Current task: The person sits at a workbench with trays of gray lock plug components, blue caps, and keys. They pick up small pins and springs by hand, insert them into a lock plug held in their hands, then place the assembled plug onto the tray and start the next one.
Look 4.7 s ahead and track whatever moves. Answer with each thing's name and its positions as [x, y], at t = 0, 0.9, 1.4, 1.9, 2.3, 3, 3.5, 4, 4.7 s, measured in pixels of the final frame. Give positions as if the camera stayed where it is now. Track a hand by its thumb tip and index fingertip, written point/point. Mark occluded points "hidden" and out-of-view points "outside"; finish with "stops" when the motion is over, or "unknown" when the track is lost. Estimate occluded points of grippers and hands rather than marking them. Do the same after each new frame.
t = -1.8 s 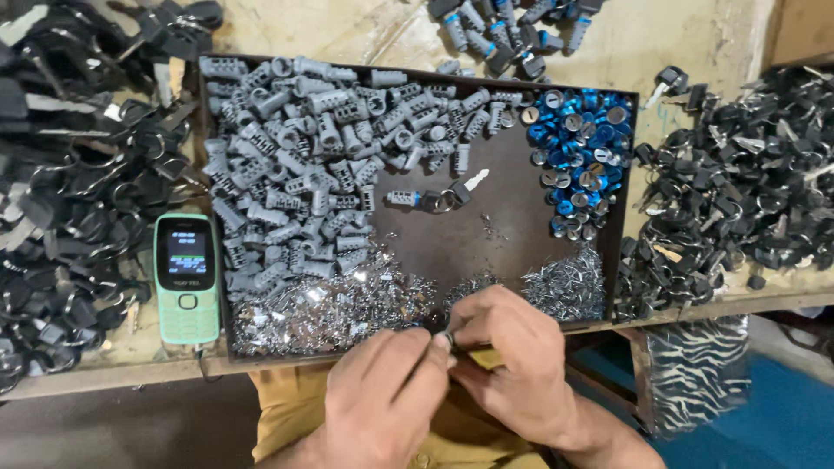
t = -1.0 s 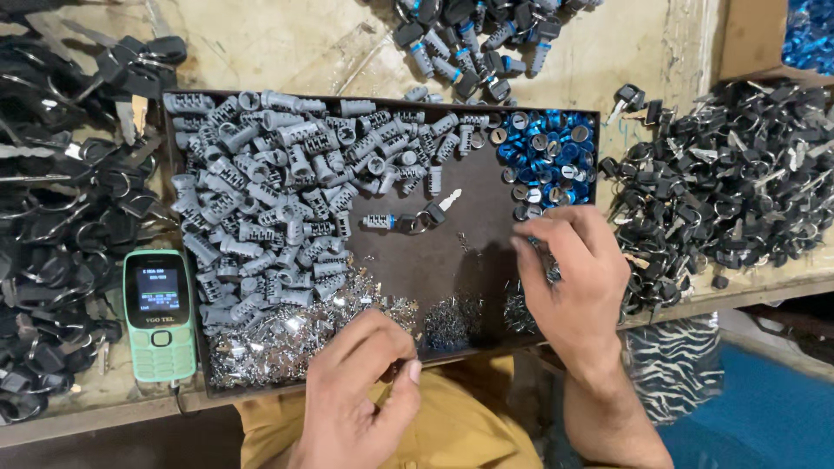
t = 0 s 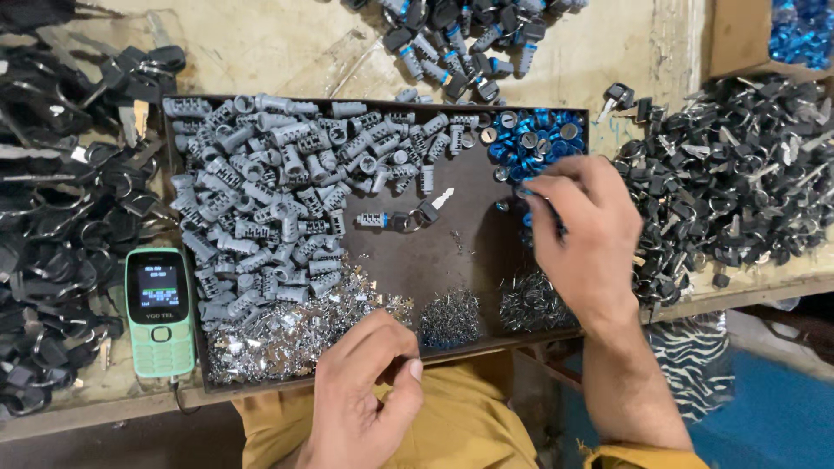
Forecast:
gray lock plug: hidden [420, 355] [398, 343] [370, 334] [370, 337] [377, 348] [383, 356] [331, 348] [405, 378]
blue metal cap: [524, 193] [432, 351] [414, 342] [385, 334] [384, 337] [394, 347] [402, 355] [350, 349] [419, 385]
black-headed keys on a ring: [418, 215] [418, 215] [418, 215] [418, 215] [425, 214] [438, 363] [420, 352] [442, 344] [473, 332]
left hand: [413, 365]/[409, 358] [433, 357]/[414, 351] [411, 347]/[406, 332] [382, 343]/[384, 325] [382, 343]/[385, 324] [388, 371]/[395, 346] [398, 367]/[396, 335] [348, 349]/[350, 331] [405, 381]/[420, 373]
right hand: [530, 197]/[526, 182] [442, 368]/[431, 339] [415, 384]/[419, 322] [452, 233]/[445, 218] [443, 235]/[431, 204] [429, 375]/[430, 349] [428, 348]/[402, 308] [461, 345]/[448, 301] [407, 422]/[432, 360]

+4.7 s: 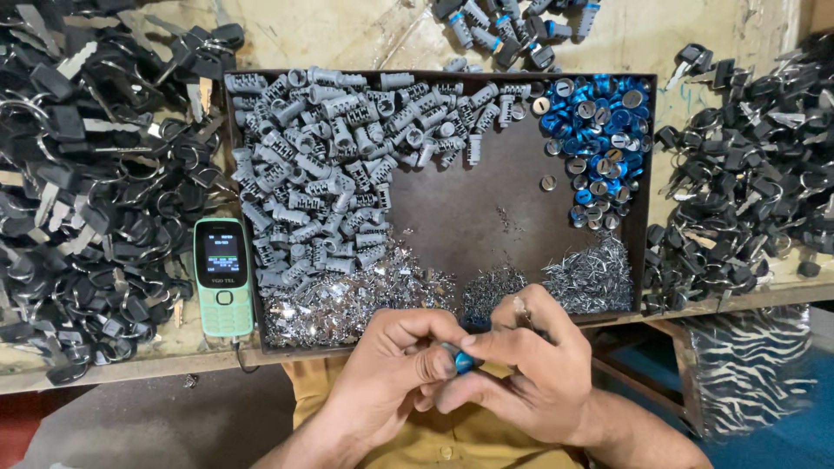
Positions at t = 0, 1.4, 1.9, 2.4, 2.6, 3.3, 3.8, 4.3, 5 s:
left hand: [449, 357]/[464, 352] [392, 337]/[391, 332] [421, 359]/[419, 348] [437, 345]/[432, 344] [438, 347]/[431, 347] [469, 335]/[466, 336] [467, 337]/[467, 342] [468, 336]/[464, 344] [451, 338]/[449, 339]
right hand: [450, 398]/[478, 338] [413, 298]/[407, 284] [435, 361]/[425, 351] [532, 255]/[530, 229] [553, 240]/[525, 225] [494, 336]/[493, 329] [484, 335]/[494, 327] [486, 332]/[488, 318] [577, 256]/[576, 245]

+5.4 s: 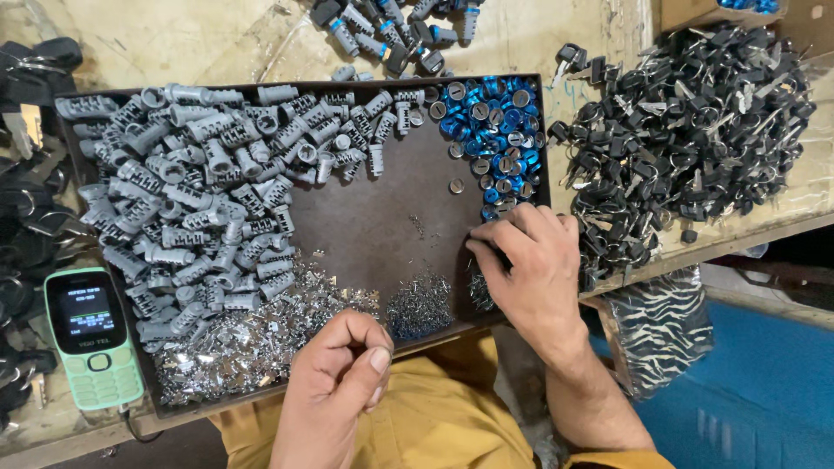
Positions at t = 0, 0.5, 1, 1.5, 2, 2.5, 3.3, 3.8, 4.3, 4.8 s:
gray lock plug: hidden hidden hidden hidden hidden [299, 216] [386, 346] [379, 362] [370, 352] [374, 357]
left hand: [384, 352]/[380, 354] [388, 337]/[392, 345] [387, 343]/[397, 346] [397, 344]/[398, 350] [386, 339]/[385, 346] [345, 339]/[344, 345] [367, 347]/[363, 355] [380, 362]/[360, 366] [376, 374]/[371, 356] [349, 358]/[344, 350]
right hand: [474, 245]/[478, 237] [404, 345]/[416, 338] [406, 344]/[421, 336] [403, 350]/[419, 342] [406, 322]/[416, 302] [312, 230]/[288, 209] [397, 343]/[386, 324] [394, 357]/[383, 340] [381, 368]/[393, 335] [470, 191]/[463, 177]

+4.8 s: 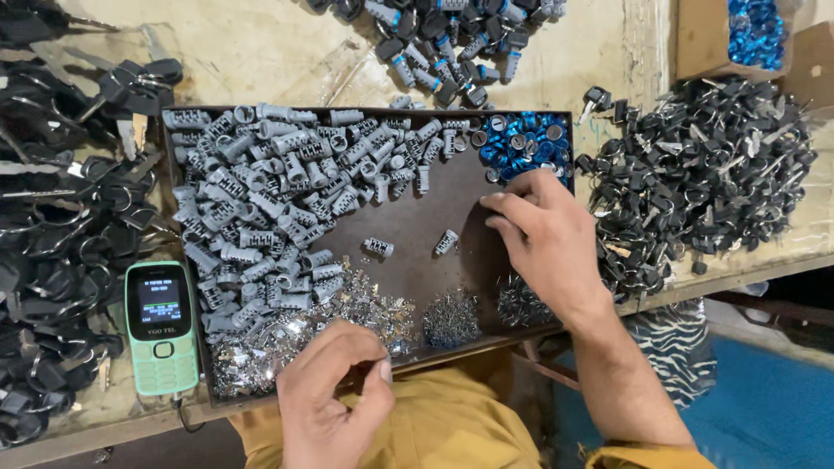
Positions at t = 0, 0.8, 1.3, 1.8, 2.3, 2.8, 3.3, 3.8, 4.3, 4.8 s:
gray lock plug: [416, 360] [418, 367] [411, 363] [405, 359] [411, 353] [422, 272] [434, 195] stops
blue metal cap: [486, 202] [430, 363] [424, 362] [419, 362] [426, 354] [434, 266] [441, 186] stops
black-headed keys on a ring: hidden hidden hidden [639, 176] [482, 333] [459, 355] [465, 174] stops
gray lock plug: [378, 246] [378, 246] [378, 246] [378, 246] [378, 246] [378, 246] [378, 246] [378, 246] [379, 236] [391, 209]
left hand: [381, 365]/[377, 357] [421, 372]/[413, 367] [414, 385]/[417, 364] [409, 369]/[409, 350] [423, 353]/[421, 336] [416, 367]/[422, 340] [377, 350]/[370, 340] [377, 352]/[370, 342] [363, 357]/[352, 345] [417, 393]/[414, 385]
right hand: [499, 214]/[494, 201] [436, 373]/[425, 347] [414, 395]/[425, 366] [620, 168]/[637, 155] [475, 343]/[470, 332] [438, 360]/[441, 347] [467, 235]/[441, 220] [419, 271]/[411, 254] [388, 281]/[381, 270] [423, 387]/[438, 378]

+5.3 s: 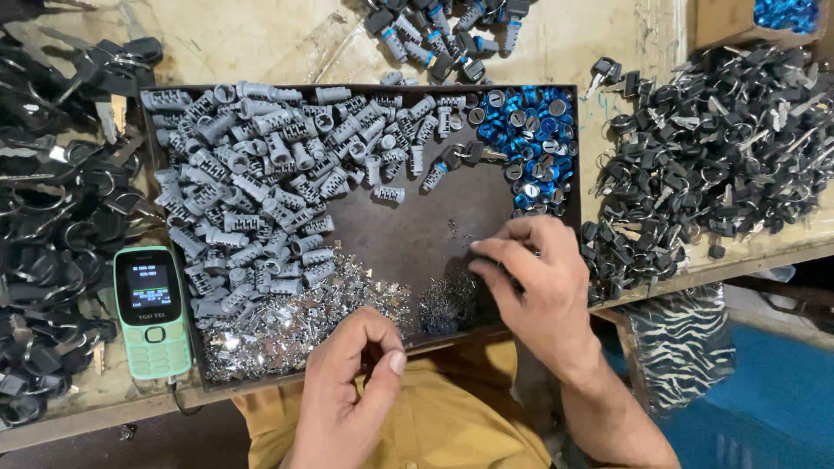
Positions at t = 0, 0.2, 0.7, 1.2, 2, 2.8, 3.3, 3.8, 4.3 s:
left hand: [398, 356]/[389, 357] [403, 356]/[394, 358] [402, 359]/[390, 361] [428, 347]/[423, 350] [437, 356]/[429, 356] [400, 340]/[397, 342] [414, 340]/[414, 346] [425, 340]/[429, 347] [431, 344]/[428, 347]
right hand: [481, 264]/[484, 244] [485, 247]/[489, 230] [494, 245]/[497, 235] [453, 341]/[450, 335] [454, 347]/[454, 337] [545, 274]/[548, 268] [465, 348]/[469, 340] [443, 345]/[454, 335] [445, 351]/[457, 335]

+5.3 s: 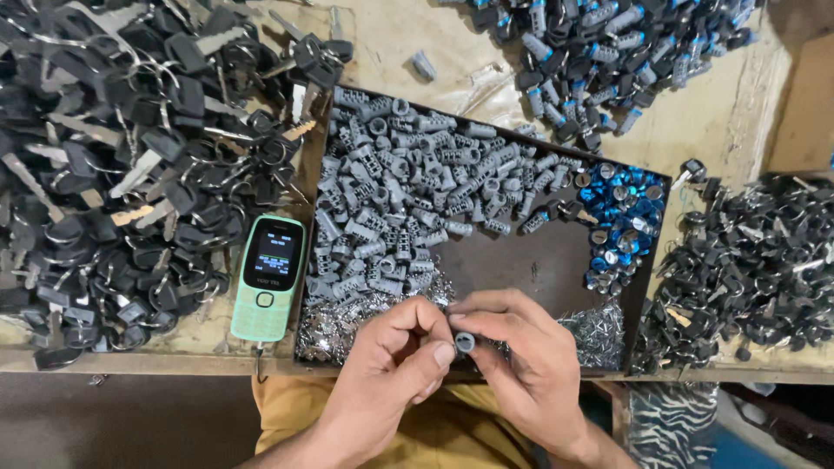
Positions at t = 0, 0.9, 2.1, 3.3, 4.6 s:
gray lock plug: [464, 343] [476, 373] hidden hidden hidden
left hand: [449, 349]/[439, 355] [458, 373]/[439, 372] [474, 380]/[475, 361] [471, 379]/[478, 355] [447, 366]/[449, 354]
right hand: [474, 344]/[464, 319] [491, 370]/[471, 341] [436, 68]/[431, 34] [472, 120]/[478, 101] [638, 201]/[637, 190]

